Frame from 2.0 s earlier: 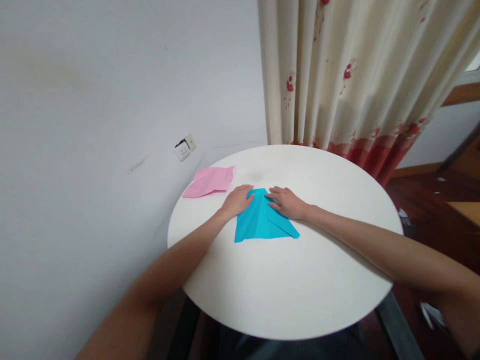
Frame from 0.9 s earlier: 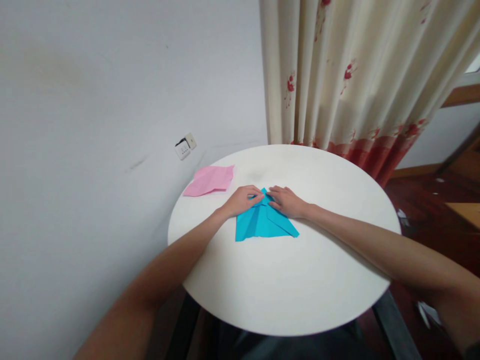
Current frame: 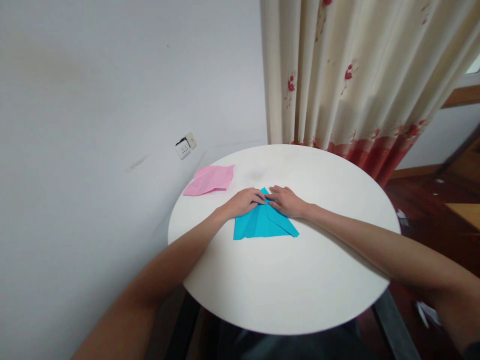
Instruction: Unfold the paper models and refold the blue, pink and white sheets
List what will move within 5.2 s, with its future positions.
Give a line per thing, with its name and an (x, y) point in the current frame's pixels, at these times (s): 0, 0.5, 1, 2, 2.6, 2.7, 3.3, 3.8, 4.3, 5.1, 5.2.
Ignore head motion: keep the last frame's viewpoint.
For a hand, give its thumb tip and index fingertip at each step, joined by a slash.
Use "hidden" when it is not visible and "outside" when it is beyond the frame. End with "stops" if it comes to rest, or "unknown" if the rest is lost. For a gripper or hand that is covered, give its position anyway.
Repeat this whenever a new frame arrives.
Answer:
left hand: (257, 203)/(268, 206) (261, 201)/(266, 199) (263, 202)/(267, 192) (264, 202)/(267, 191) (261, 199)/(264, 191) (261, 199)/(265, 192) stops

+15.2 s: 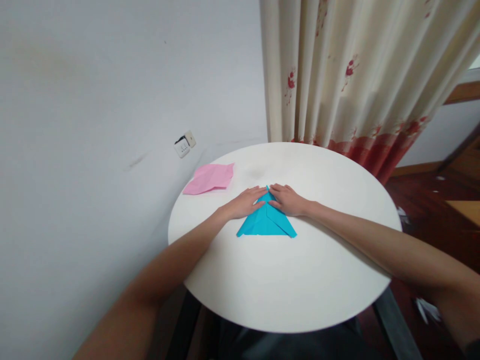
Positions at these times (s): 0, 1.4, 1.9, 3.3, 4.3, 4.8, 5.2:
blue paper sheet: (266, 218) (267, 218) (268, 219) (272, 218) (276, 216) (283, 210) (277, 190)
left hand: (267, 202)/(270, 191) (265, 205)/(270, 192) (268, 208)/(270, 188) (266, 205)/(274, 197) (262, 198)/(269, 196) (262, 200)/(265, 193) (259, 197)/(258, 192)

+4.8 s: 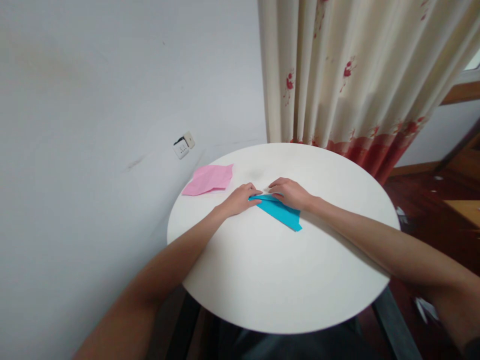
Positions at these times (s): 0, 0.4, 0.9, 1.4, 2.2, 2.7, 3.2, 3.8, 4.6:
blue paper sheet: (282, 210) (276, 191) (275, 188) (275, 188) (274, 187) (274, 185) (276, 185) (279, 187) (281, 186)
left hand: (261, 201)/(264, 194) (258, 198)/(257, 192) (257, 197)/(259, 193) (254, 195)/(256, 191) (246, 200)/(250, 195) (251, 201)/(252, 201) (255, 197)/(261, 196) (258, 197)/(265, 196) (260, 198)/(267, 196)

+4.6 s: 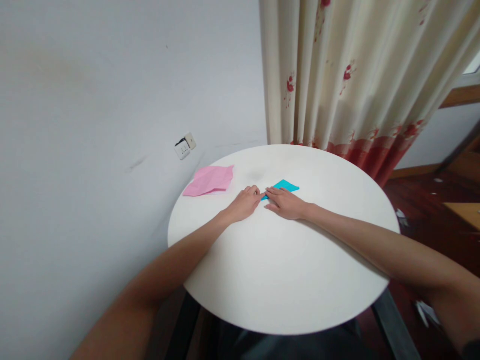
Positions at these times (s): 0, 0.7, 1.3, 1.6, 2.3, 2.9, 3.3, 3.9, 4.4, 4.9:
left hand: (260, 200)/(268, 198) (268, 212)/(273, 198) (268, 212)/(273, 196) (269, 213)/(274, 198) (269, 213)/(274, 198) (267, 205)/(269, 193) (266, 204)/(263, 190) unknown
right hand: (266, 206)/(264, 195) (271, 196)/(271, 189) (287, 187)/(290, 177) (277, 194)/(272, 183) (269, 200)/(269, 188) (273, 196)/(274, 184) (275, 194)/(278, 183) (267, 203)/(267, 190) stops

